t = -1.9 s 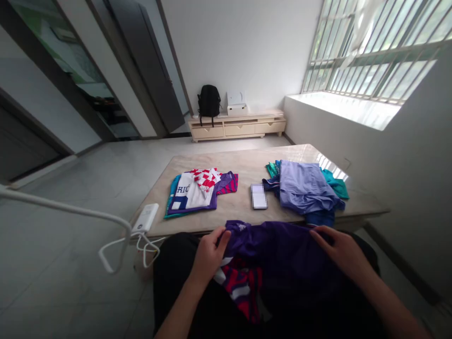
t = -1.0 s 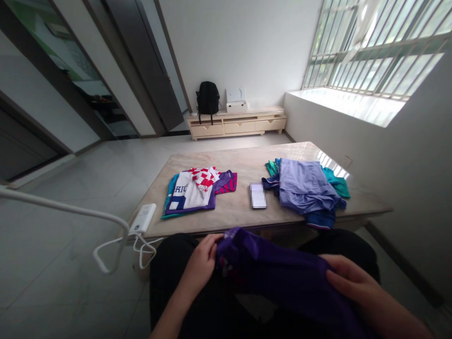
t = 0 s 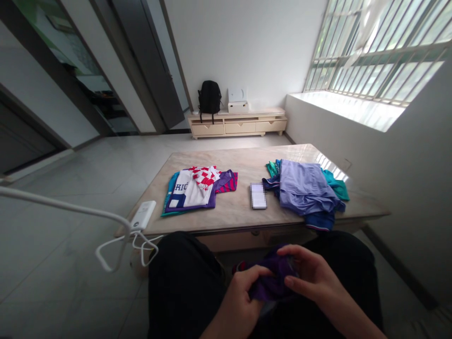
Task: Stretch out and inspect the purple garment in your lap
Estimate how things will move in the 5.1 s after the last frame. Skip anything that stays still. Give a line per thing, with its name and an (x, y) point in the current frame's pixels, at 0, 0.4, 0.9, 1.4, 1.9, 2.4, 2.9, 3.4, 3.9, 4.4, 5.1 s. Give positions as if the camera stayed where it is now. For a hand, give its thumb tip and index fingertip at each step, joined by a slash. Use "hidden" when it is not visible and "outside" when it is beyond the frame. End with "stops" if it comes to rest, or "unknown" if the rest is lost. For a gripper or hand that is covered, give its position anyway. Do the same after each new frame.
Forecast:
purple sports jersey: (273, 279) (275, 281) (276, 285) (271, 283) (287, 253) (295, 245) (293, 256) (286, 274) (287, 276) (265, 264) (249, 260)
left hand: (268, 294)/(277, 281) (272, 299)/(274, 281) (281, 286)/(279, 277) (262, 266)/(265, 274) (225, 269)/(237, 262) (211, 252)/(216, 244) (219, 261)/(229, 252) (279, 267)/(280, 270) (271, 278)/(273, 276) (211, 241)/(225, 229) (175, 256)/(184, 243)
right hand: (286, 281)/(278, 255) (279, 277)/(274, 264) (272, 275)/(270, 269) (278, 265)/(268, 261) (351, 211)/(347, 203) (388, 218)/(375, 208) unknown

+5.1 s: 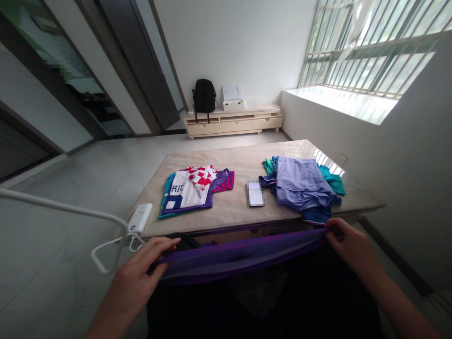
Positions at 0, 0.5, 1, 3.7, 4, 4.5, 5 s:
purple sports jersey: (246, 258) (263, 251) (271, 246) (279, 236) (272, 238) (274, 237) (285, 265)
left hand: (170, 258)/(179, 244) (162, 261)/(172, 252) (179, 249)/(177, 239) (172, 236)/(172, 232) (167, 231)/(165, 226) (179, 241)/(170, 229) (200, 232)/(196, 225)
right hand: (328, 232)/(327, 228) (370, 225)/(367, 217) (375, 227)/(375, 219) (370, 234)/(376, 224) (368, 234)/(372, 227) (370, 237)/(378, 235) unknown

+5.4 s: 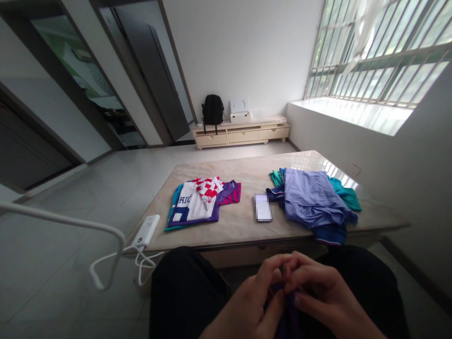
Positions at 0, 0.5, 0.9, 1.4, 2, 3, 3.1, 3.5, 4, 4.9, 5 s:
purple sports jersey: (284, 306) (288, 315) (280, 319) (277, 320) (282, 312) (285, 301) (285, 298) (283, 295) (286, 280) (278, 275) (278, 276)
left hand: (286, 296)/(292, 259) (279, 302)/(279, 250) (270, 295)/(275, 246) (278, 297)/(284, 258) (285, 309)/(286, 265) (277, 285)/(282, 286) (278, 289)/(281, 289) (260, 299)/(271, 291) (240, 272)/(248, 268) (224, 260)/(231, 257) (223, 259)/(230, 255)
right hand: (292, 298)/(288, 297) (285, 291)/(277, 288) (283, 294)/(272, 291) (283, 292)/(280, 297) (288, 290)/(286, 292) (296, 278)/(294, 278) (298, 278)/(295, 279) (303, 274)/(302, 274) (324, 258)/(325, 255) (325, 268)/(327, 267) (324, 273)/(326, 272)

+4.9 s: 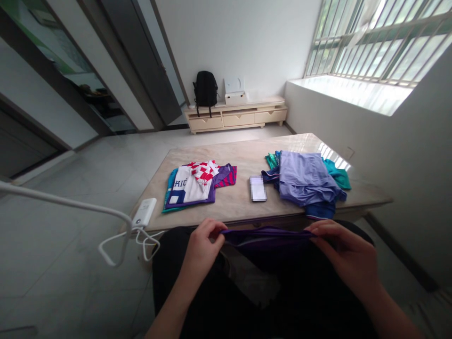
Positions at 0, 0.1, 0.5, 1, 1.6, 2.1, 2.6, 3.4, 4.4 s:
purple sports jersey: (270, 245) (270, 245) (268, 244) (272, 244) (265, 254) (266, 244) (268, 248) (268, 248) (272, 247)
left hand: (220, 235)/(227, 232) (218, 234)/(225, 230) (219, 232)/(224, 228) (221, 240)/(226, 234) (220, 239)/(229, 236) (219, 232)/(225, 231) (218, 253)/(230, 250) (213, 251)/(223, 251) (220, 251)/(224, 250)
right hand: (313, 237)/(314, 235) (312, 240)/(313, 239) (314, 234)/(316, 231) (318, 233)/(321, 228) (309, 252)/(310, 250) (312, 240)/(315, 234) (317, 237)/(321, 230) (316, 238)/(318, 232) (322, 231)/(326, 223)

